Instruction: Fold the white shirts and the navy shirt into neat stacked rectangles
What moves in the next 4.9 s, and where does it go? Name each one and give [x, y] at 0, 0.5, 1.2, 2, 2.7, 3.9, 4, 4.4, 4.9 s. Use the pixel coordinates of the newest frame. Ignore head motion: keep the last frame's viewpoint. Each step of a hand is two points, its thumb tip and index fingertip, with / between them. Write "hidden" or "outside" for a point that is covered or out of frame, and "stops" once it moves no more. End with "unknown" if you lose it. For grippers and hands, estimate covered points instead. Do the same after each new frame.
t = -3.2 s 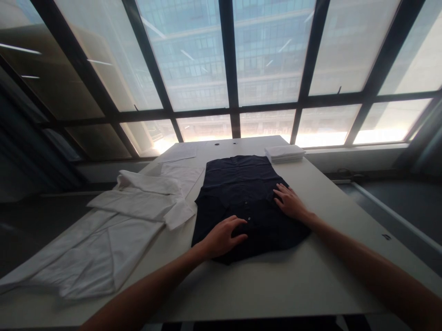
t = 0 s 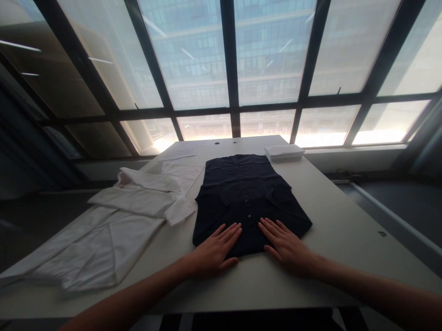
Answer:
navy shirt: [244, 192] [244, 192] [244, 192] [244, 192] [243, 192] [234, 193] stops
left hand: [239, 263]/[245, 232] [249, 231]/[258, 213] [247, 228]/[251, 214] [269, 248]/[277, 228] [268, 243]/[279, 228] [268, 243]/[277, 233] [268, 243]/[274, 236] [258, 219]/[259, 225] [265, 237]/[276, 228]
right hand: [265, 248]/[258, 224] [253, 239]/[249, 215] [275, 248]/[268, 223] [294, 187]/[294, 183] [290, 194]/[290, 193] [258, 204]/[253, 190] [258, 206]/[252, 192] [262, 196]/[256, 192] [260, 200]/[256, 191]

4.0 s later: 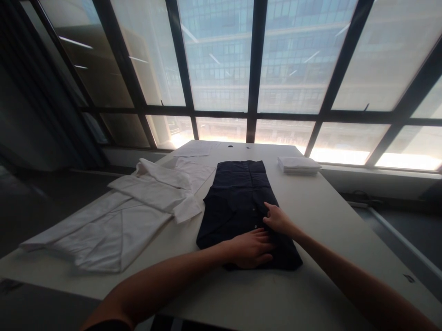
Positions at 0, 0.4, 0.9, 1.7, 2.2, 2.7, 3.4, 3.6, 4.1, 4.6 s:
left hand: [273, 261]/[280, 253] [265, 232]/[266, 238] [270, 253]/[284, 246] [272, 262]/[286, 251] [271, 259]/[283, 249] [268, 256]/[280, 249] [269, 255]/[282, 250] [268, 255]/[282, 250] [268, 256]/[281, 250] [274, 260]/[284, 247]
right hand: [266, 218]/[261, 202] [271, 208]/[265, 202] [268, 211]/[265, 201] [260, 190]/[257, 183] [257, 172]/[257, 167] [256, 168]/[256, 164] [249, 178]/[249, 171] [248, 169]/[250, 165] [252, 168]/[254, 164] [255, 205]/[251, 192]

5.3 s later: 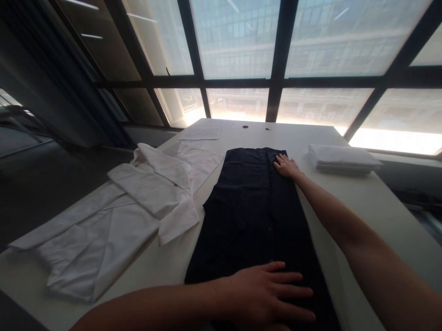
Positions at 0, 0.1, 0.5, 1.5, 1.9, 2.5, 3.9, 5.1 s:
left hand: outside/[317, 322] outside/[316, 321] [290, 326]/[313, 318] outside/[317, 321] outside/[319, 323] unknown
right hand: [274, 163]/[276, 156] [275, 160]/[278, 154] [276, 158]/[277, 153] [283, 176]/[282, 168] [285, 178]/[284, 170] [288, 176]/[289, 168] [276, 185]/[274, 175] [276, 186]/[273, 177]

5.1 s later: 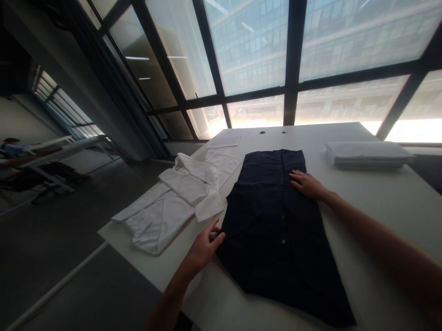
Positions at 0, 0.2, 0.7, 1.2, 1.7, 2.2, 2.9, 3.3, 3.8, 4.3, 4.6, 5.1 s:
navy shirt: [271, 200] [270, 199] [276, 199] [283, 198] [281, 196] [281, 196] [281, 196] [281, 196] [281, 196] [281, 196] [281, 196] [280, 200]
left hand: [225, 232]/[220, 220] [229, 228]/[223, 218] [244, 228]/[241, 204] [272, 244]/[274, 216] [273, 208]/[272, 193] [277, 176]/[276, 169] [275, 153]/[274, 151] [288, 157]/[284, 153] [277, 152]/[275, 147] [283, 165]/[277, 160] [282, 187]/[276, 179] [274, 226]/[278, 208]

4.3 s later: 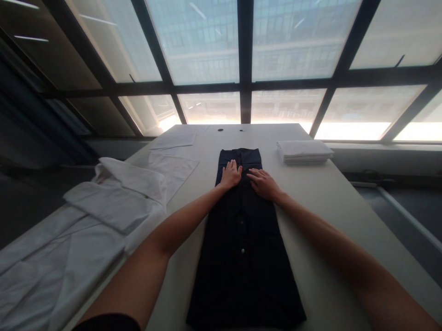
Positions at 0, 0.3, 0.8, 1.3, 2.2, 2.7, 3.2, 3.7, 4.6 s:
navy shirt: [242, 199] [242, 199] [241, 205] [243, 184] [242, 182] [242, 184] [242, 184] [243, 184] [242, 191]
left hand: [242, 168]/[236, 162] [242, 192]/[236, 183] [235, 239]/[238, 217] [242, 204]/[242, 189] [230, 245]/[237, 221] [229, 265]/[238, 229] [226, 262]/[238, 238] [217, 250]/[236, 241] [218, 217]/[225, 207]
right hand: [251, 184]/[246, 176] [247, 199]/[245, 188] [243, 222]/[243, 205] [247, 194]/[246, 182] [257, 219]/[254, 203] [261, 233]/[256, 215] [267, 265]/[255, 226] [278, 254]/[258, 233] [273, 217]/[271, 217]

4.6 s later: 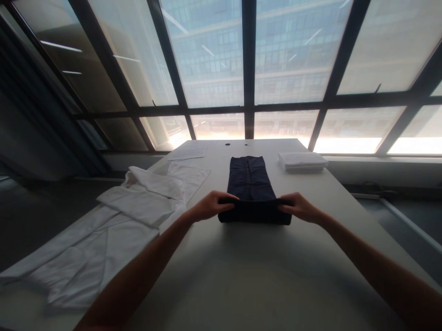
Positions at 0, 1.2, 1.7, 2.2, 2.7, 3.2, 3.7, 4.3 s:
navy shirt: [251, 189] [251, 187] [250, 186] [250, 187] [252, 197] [257, 220] [257, 225] [257, 225]
left hand: [234, 207]/[238, 201] [250, 203]/[253, 193] [248, 203]/[251, 193] [240, 197]/[241, 188] [245, 215]/[243, 200] [247, 257]/[247, 229] [247, 195]/[246, 188] [243, 194]/[240, 186]
right hand: [278, 208]/[277, 211] [268, 188]/[266, 185] [251, 199]/[250, 190] [261, 194]/[261, 186] [266, 209]/[265, 197] [274, 245]/[270, 224] [261, 200]/[256, 190] [265, 200]/[263, 191]

